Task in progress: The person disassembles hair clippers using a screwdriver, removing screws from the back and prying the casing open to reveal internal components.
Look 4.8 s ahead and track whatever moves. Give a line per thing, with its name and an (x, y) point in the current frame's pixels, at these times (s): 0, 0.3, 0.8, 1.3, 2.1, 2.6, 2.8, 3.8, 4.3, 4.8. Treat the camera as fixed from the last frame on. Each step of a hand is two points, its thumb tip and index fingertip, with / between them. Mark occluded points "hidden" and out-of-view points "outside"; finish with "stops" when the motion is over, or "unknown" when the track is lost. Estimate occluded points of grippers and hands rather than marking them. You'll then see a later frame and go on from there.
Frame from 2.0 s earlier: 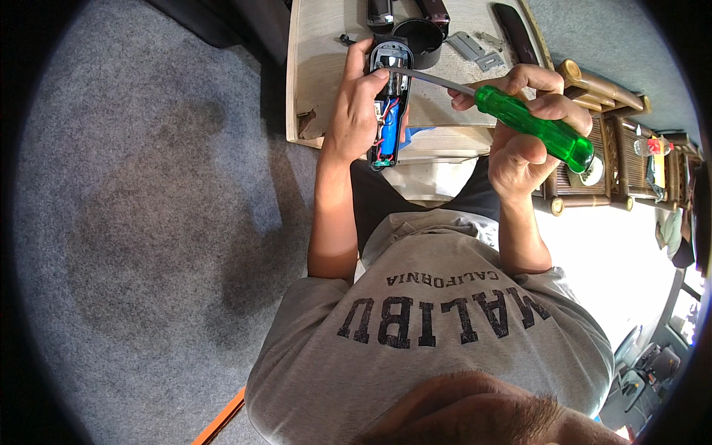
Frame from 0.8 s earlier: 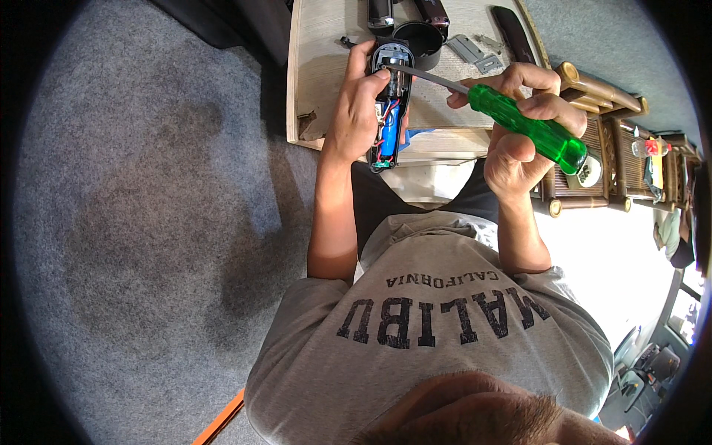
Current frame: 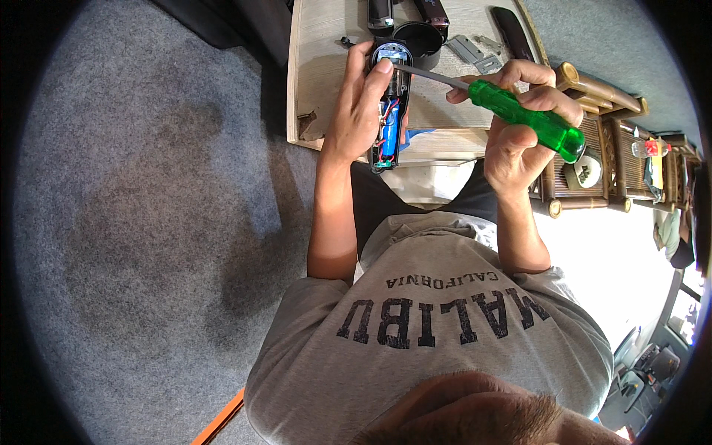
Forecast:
green-handled screwdriver: (489, 97) (524, 94) (521, 92) (516, 93) (495, 89) (488, 101) (484, 103) (483, 102) (478, 105) (481, 100)
left hand: (382, 64)/(390, 53) (388, 67)/(390, 52) (397, 71)/(389, 52) (388, 71)/(385, 50) (375, 63)/(386, 50) (364, 62)/(389, 54) (365, 59)/(383, 47) (358, 67)/(383, 46) stops
right hand: (521, 150)/(526, 89) (591, 142)/(567, 87) (584, 131)/(564, 84) (577, 137)/(562, 91) (541, 125)/(539, 83) (510, 122)/(528, 99) (507, 127)/(525, 102) (504, 124)/(521, 102) (488, 125)/(513, 102) (502, 124)/(522, 99)

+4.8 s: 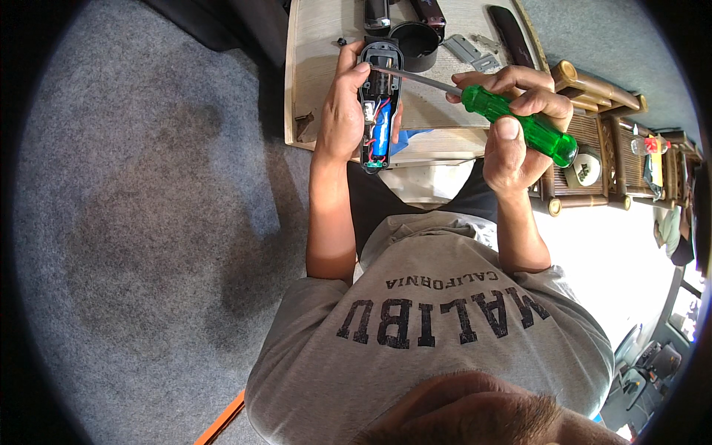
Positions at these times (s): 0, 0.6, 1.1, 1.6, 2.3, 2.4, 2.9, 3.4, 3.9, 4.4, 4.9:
opened black hair clipper with blue battery: (379, 106) (388, 106) (394, 105) (398, 105) (398, 109) (397, 109) (398, 107) (395, 106) stops
green-handled screwdriver: (478, 100) (483, 104) (496, 99) (501, 102) (514, 114) (511, 116) (508, 106) (517, 103) (512, 106) (502, 106) (500, 102)
left hand: (357, 65)/(388, 57) (371, 71)/(381, 45) (394, 77)/(392, 46) (400, 76)/(390, 42) (414, 80)/(408, 43) (414, 81)/(407, 47) (402, 80)/(409, 51) (395, 75)/(415, 50) (390, 72)/(410, 45) (388, 76)/(402, 46) (387, 75)/(402, 45)
right hand: (499, 124)/(520, 98) (489, 126)/(528, 99) (536, 146)/(586, 119) (540, 146)/(571, 116) (535, 152)/(562, 130) (550, 159)/(575, 134) (557, 146)/(574, 119) (555, 136)/(576, 110) (556, 141)/(582, 112) (545, 137)/(569, 116) (541, 133)/(555, 114)

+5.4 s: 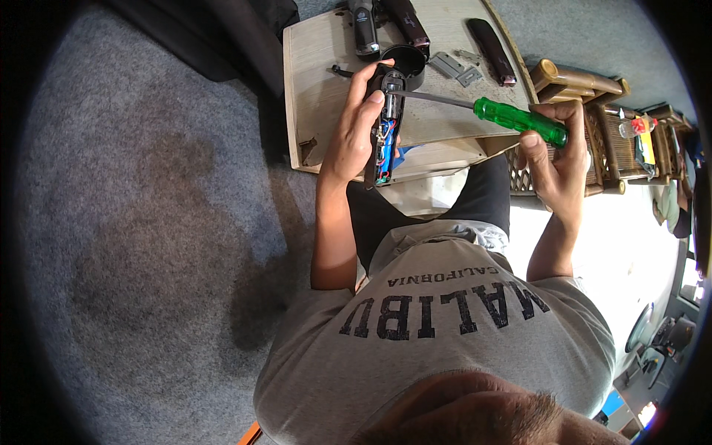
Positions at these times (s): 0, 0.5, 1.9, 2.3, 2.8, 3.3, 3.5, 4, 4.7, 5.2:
right hand: (517, 132)/(535, 114) (520, 126)/(538, 108) (522, 134)/(543, 110) (520, 128)/(534, 109) (520, 127)/(536, 109) (521, 131)/(544, 110) (521, 125)/(538, 109) (519, 122)/(537, 114) (512, 143)/(534, 129) (509, 143)/(532, 119)

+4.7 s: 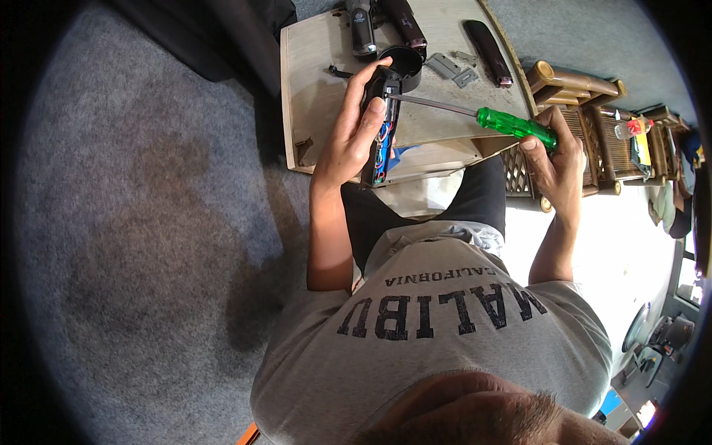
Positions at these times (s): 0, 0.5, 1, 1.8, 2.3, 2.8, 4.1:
opened black hair clipper with blue battery: (383, 126) (381, 127) (383, 127) (367, 125) (363, 120) (363, 117) (370, 121)
green-handled screwdriver: (483, 117) (484, 117) (483, 121) (487, 61) (455, 69) (419, 75) (421, 99)
left hand: (383, 99)/(386, 66) (387, 98)/(391, 68) (387, 101)/(392, 68) (357, 89)/(359, 65) (363, 87)/(360, 77) (363, 78)/(362, 71) (389, 89)/(364, 73)
right hand: (509, 143)/(530, 130) (506, 143)/(529, 120) (503, 142)/(518, 122) (485, 78)/(486, 64) (437, 84)/(451, 81) (414, 90)/(415, 74) (428, 111)/(417, 89)

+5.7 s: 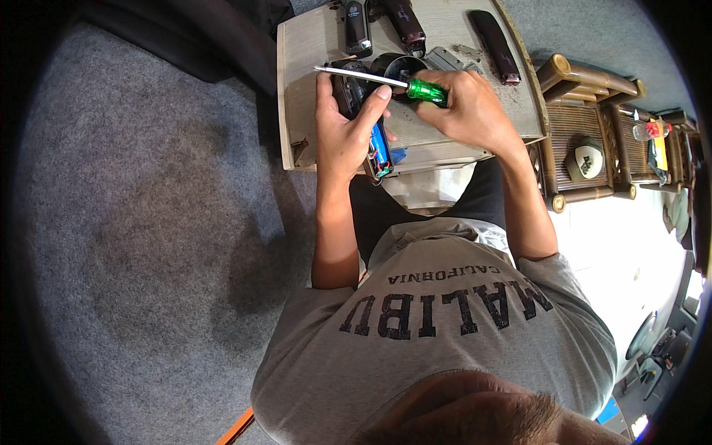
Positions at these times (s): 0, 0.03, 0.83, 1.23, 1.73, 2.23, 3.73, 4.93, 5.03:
right hand: (426, 107)/(419, 82) (425, 108)/(418, 81) (426, 108)/(420, 84) (425, 108)/(419, 83) (423, 106)/(417, 81) (424, 108)/(416, 83) (424, 107)/(412, 80) (407, 111)/(419, 90) (407, 110)/(420, 90)

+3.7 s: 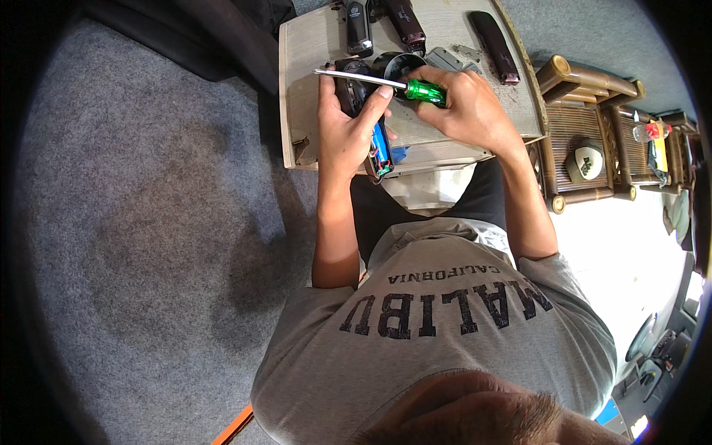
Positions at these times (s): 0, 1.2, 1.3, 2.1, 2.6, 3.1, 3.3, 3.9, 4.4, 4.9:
green-handled screwdriver: (408, 88) (412, 88) (413, 86) (442, 55) (452, 53) (383, 89) (383, 91) (387, 93) (384, 99) (383, 103)
left hand: (389, 90)/(362, 69) (389, 88)/(361, 71) (389, 87)/(361, 71) (378, 78)/(357, 71) (328, 82)/(360, 74) (334, 87)/(356, 77) (337, 84)/(356, 74) (338, 86)/(358, 77) stops
right hand: (424, 106)/(413, 80) (407, 110)/(419, 90) (408, 109)/(420, 90) (420, 75)/(425, 76) (423, 70)/(421, 67) (360, 111)/(362, 108) (360, 111)/(363, 106) (366, 110)/(369, 103) (367, 113)/(371, 103) (369, 112)/(372, 97)

